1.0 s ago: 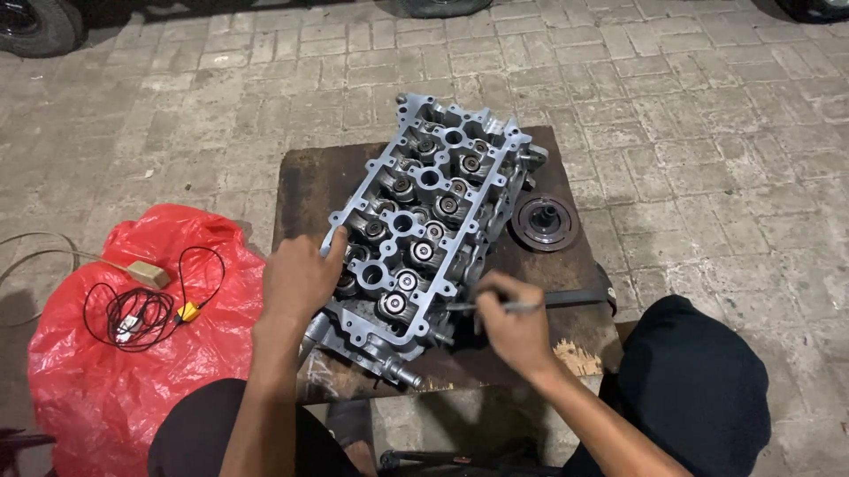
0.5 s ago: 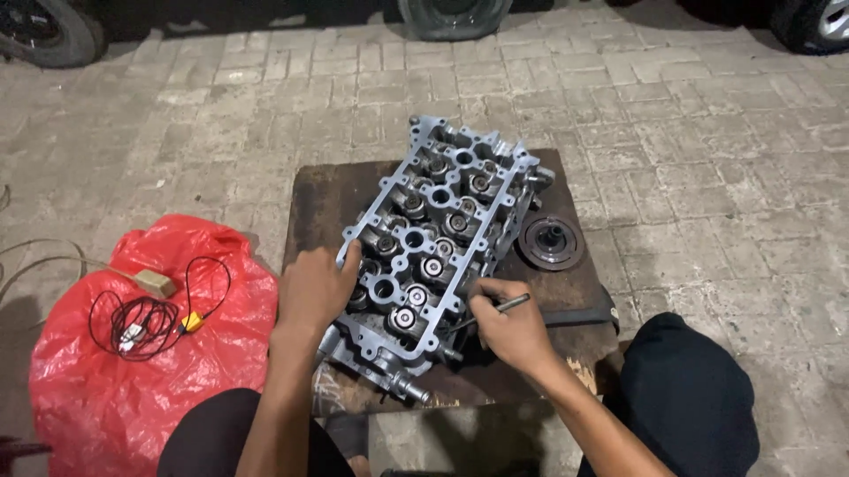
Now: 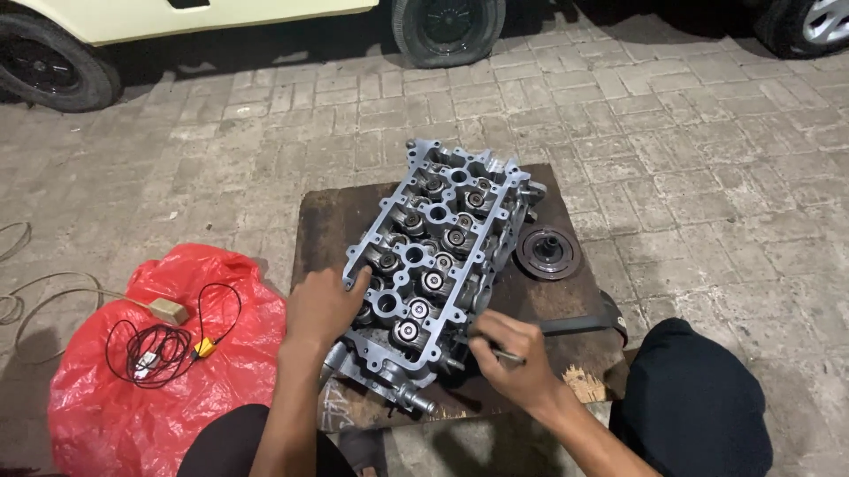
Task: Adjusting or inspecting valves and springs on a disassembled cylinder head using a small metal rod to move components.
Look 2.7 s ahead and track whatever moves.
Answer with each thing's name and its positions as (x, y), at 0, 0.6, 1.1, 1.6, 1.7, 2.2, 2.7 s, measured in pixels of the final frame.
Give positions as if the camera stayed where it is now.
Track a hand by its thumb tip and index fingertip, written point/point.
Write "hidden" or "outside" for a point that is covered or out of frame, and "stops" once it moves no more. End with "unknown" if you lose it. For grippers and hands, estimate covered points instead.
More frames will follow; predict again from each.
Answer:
small metal rod: (494, 350) (500, 327) (497, 335) (489, 353) (491, 359) (497, 316) (504, 341)
left hand: (371, 267)/(340, 314) (369, 271)/(350, 268) (370, 272)/(349, 316) (369, 271)/(349, 281) stops
right hand: (473, 336)/(468, 345) (493, 311)/(479, 327) (483, 319)/(484, 340) (470, 337)/(467, 351) (469, 348)/(468, 352) (482, 305)/(471, 314) (491, 324)/(501, 344)

